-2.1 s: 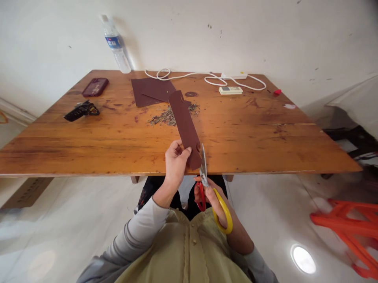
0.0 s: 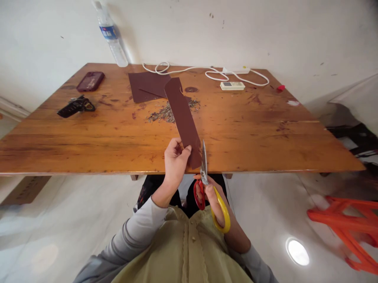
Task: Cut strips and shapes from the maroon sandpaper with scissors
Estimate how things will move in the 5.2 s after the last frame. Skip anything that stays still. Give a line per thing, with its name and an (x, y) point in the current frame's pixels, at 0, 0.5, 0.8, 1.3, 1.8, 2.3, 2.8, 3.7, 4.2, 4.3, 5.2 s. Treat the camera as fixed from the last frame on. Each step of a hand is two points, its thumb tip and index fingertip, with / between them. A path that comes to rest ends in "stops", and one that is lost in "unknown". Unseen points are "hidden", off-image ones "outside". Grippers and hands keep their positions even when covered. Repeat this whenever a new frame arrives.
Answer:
long maroon sandpaper strip: (183, 122) (184, 124) (185, 124) (186, 123) (187, 122) (187, 123) (176, 125) (164, 126) (168, 128) stops

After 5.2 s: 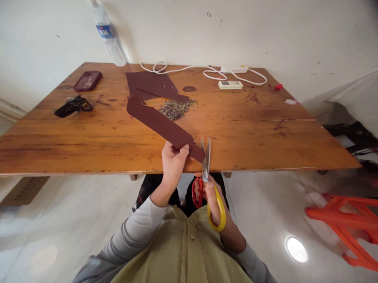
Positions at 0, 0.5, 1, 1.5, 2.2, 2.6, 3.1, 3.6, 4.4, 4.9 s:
long maroon sandpaper strip: (165, 127) (165, 127) (168, 128) (172, 127) stops
right hand: (208, 180)/(195, 179) (207, 178)/(194, 179) (204, 179)/(195, 177) (199, 180)/(194, 179) stops

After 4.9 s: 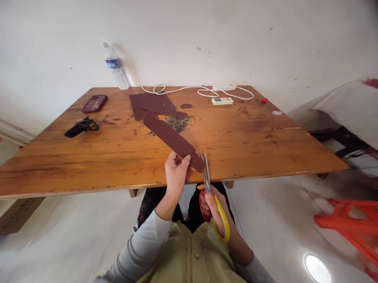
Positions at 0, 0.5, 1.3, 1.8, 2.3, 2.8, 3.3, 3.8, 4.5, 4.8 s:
long maroon sandpaper strip: (174, 140) (173, 140) (176, 137) (172, 139) (170, 140) (171, 141) (170, 142) (167, 142) (165, 148) (163, 148)

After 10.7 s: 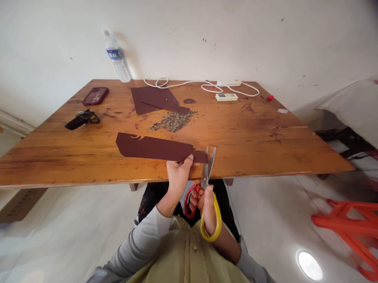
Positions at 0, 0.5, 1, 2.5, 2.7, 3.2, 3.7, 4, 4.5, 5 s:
long maroon sandpaper strip: (161, 149) (161, 147) (162, 144) (162, 145) (162, 144) (163, 141) (164, 140) (164, 140) (165, 139) (178, 143)

